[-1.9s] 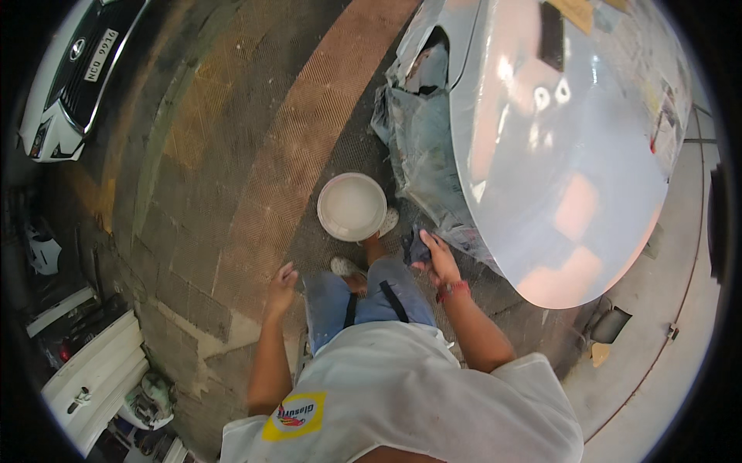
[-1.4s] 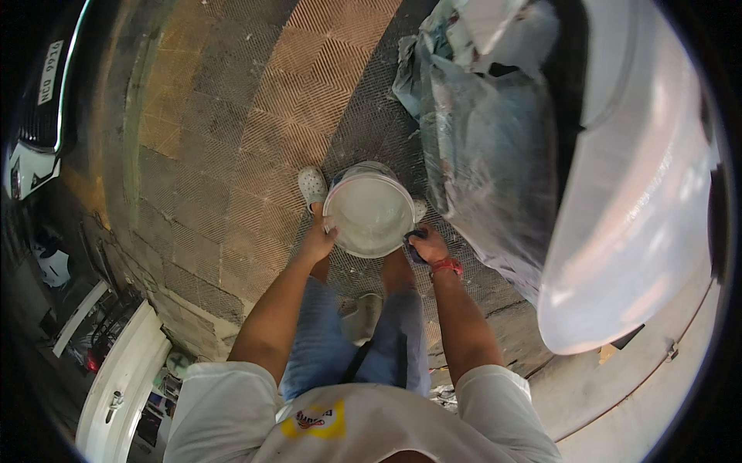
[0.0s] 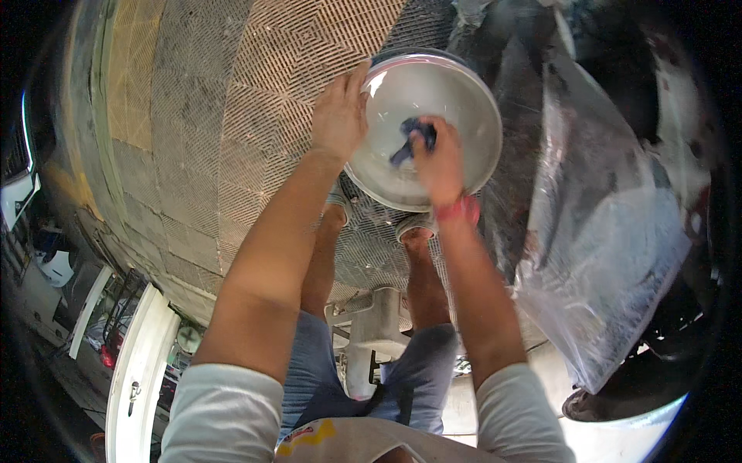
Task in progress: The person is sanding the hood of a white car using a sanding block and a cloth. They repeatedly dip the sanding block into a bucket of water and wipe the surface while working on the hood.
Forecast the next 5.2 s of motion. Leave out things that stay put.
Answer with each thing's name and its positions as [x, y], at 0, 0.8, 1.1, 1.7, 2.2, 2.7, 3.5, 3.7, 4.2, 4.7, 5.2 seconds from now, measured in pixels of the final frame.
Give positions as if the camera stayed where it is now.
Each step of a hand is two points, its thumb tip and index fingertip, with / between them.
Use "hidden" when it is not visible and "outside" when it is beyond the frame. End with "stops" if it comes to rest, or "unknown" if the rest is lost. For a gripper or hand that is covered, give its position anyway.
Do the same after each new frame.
white plastic bucket: [422, 127] [635, 400] stops
dark blue cloth: [414, 138] [339, 145] hidden hidden hidden hidden hidden hidden hidden hidden hidden
left hand: [366, 96]/[366, 65] [277, 121]/[348, 96] unknown
right hand: [416, 137]/[423, 120] [309, 240]/[340, 167] unknown

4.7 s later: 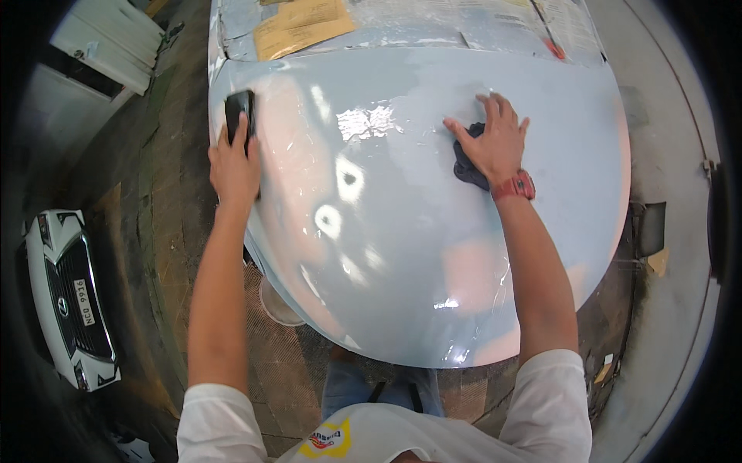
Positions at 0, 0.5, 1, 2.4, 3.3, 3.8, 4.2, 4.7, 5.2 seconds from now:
dark blue cloth: [470, 159] [390, 69] [374, 60] [364, 60] [365, 58] [368, 55] [364, 58] [371, 58] [373, 59]
black sanding block: [241, 139] [253, 155] [252, 155] [230, 134] [229, 113] [231, 128] [222, 126] [240, 138] [255, 153]
left hand: [254, 142]/[245, 116] [263, 168]/[256, 138] [269, 161]/[258, 133] [237, 108]/[228, 83] [237, 90]/[227, 65] [239, 104]/[230, 79] [227, 105]/[218, 81] [248, 118]/[239, 90] [272, 136]/[262, 103]
right hand: [454, 122]/[484, 99] [398, 78]/[406, 52] [398, 69]/[409, 44] [391, 69]/[400, 43] [386, 69]/[397, 43] [390, 71]/[399, 44] [390, 70]/[399, 44] [398, 71]/[408, 46] unknown

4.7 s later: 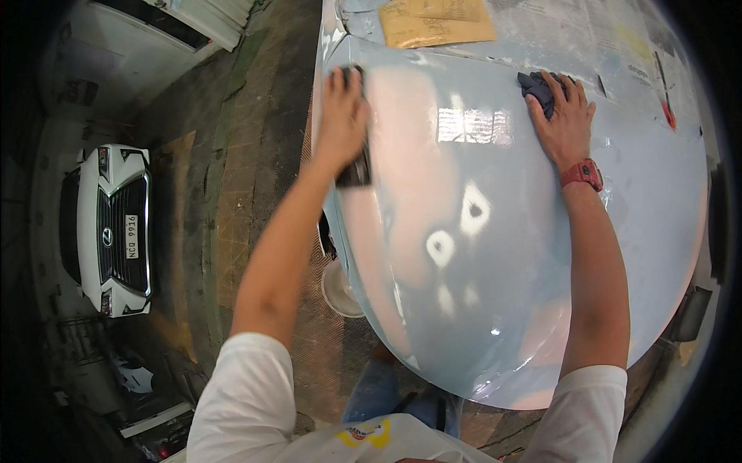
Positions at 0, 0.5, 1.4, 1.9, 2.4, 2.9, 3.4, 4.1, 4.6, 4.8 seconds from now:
black sanding block: [351, 126] [368, 150] [370, 165] [358, 158] [350, 164] [340, 118] [334, 111] [373, 143] [365, 125] [346, 102]
left hand: [363, 105]/[356, 72] [388, 133]/[383, 94] [387, 139]/[385, 102] [375, 137]/[373, 100] [361, 143]/[352, 106] [349, 89]/[336, 59] [344, 84]/[331, 54] [391, 123]/[390, 86] [384, 99]/[381, 65] [357, 75]/[347, 45]

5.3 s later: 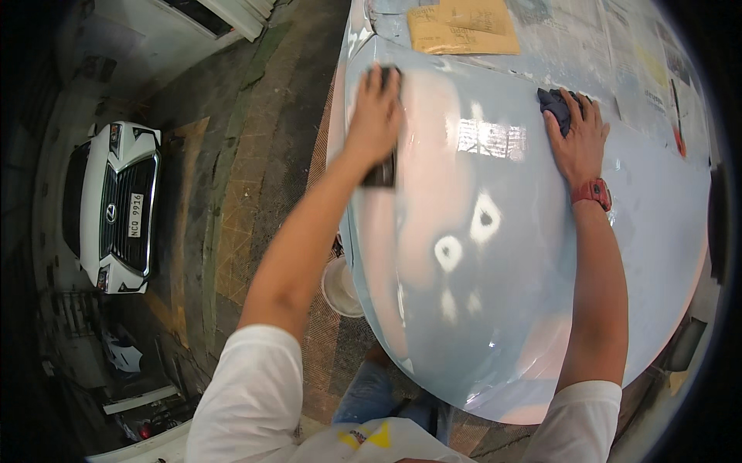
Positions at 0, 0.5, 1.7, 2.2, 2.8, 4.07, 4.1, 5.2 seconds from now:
dark blue cloth: [555, 109] [564, 113] [556, 108] [564, 129] stops
black sanding block: [381, 127] [397, 152] [352, 126] [384, 183] [379, 172] [394, 114] [399, 100] [377, 176]
left hand: [398, 108]/[394, 71] [415, 137]/[417, 99] [365, 103]/[356, 72] [401, 158]/[390, 121] [279, 328]/[282, 329] [289, 343]/[292, 345] [290, 341]/[294, 343] unknown
right hand: [550, 114]/[563, 90] [559, 117]/[572, 94] [550, 114]/[563, 89] [522, 133]/[553, 108] [383, 199]/[373, 166] [392, 143]/[393, 114] [395, 114]/[401, 88] [377, 201]/[370, 168]

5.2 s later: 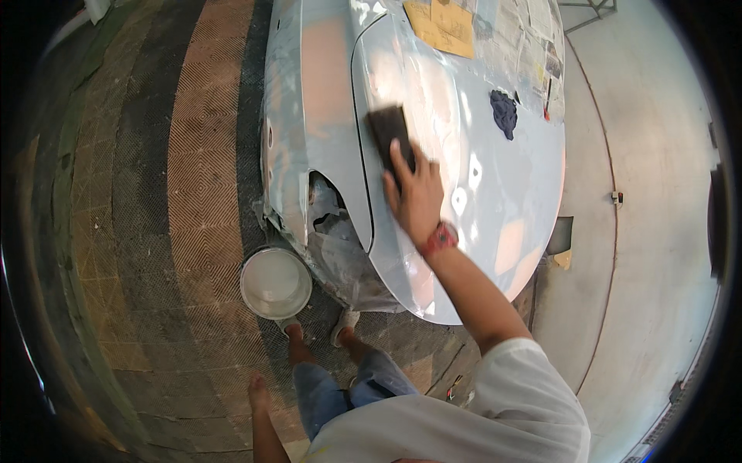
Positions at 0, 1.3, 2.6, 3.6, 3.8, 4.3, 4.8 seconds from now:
dark blue cloth: [503, 112] [503, 112] [503, 112] [491, 103] [469, 103] [484, 83] [485, 87]
black sanding block: [394, 150] [401, 121] [422, 131] [416, 219] [385, 120] [387, 84] [413, 147]
right hand: [388, 175]/[393, 143] [400, 143]/[403, 108] [419, 140]/[414, 115] [479, 113]/[498, 95] [460, 105]/[471, 102] [481, 83]/[489, 73] [482, 86]/[488, 82]

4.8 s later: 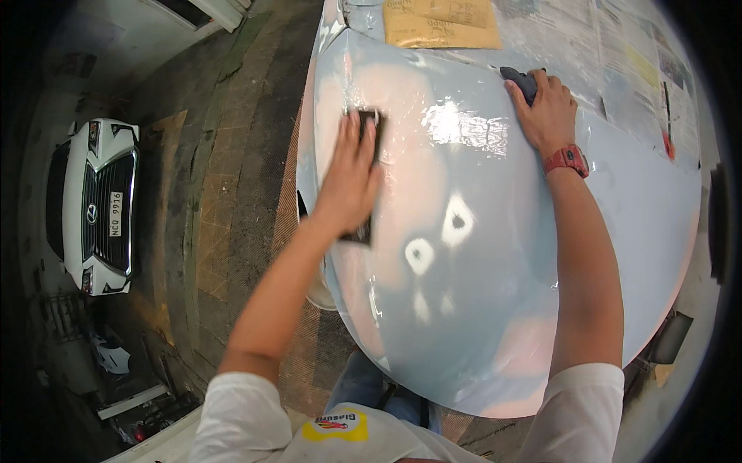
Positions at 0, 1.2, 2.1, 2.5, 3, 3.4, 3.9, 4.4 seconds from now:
black sanding block: [361, 176] [356, 137] [347, 149] [336, 125] [363, 155] [358, 136] [351, 157] [347, 170]
left hand: [379, 166]/[370, 121] [373, 124]/[362, 82] [362, 138]/[355, 95] [349, 107]/[334, 70] [381, 145]/[376, 100] [375, 122]/[366, 80] [368, 144]/[362, 100] [364, 162]/[361, 116]

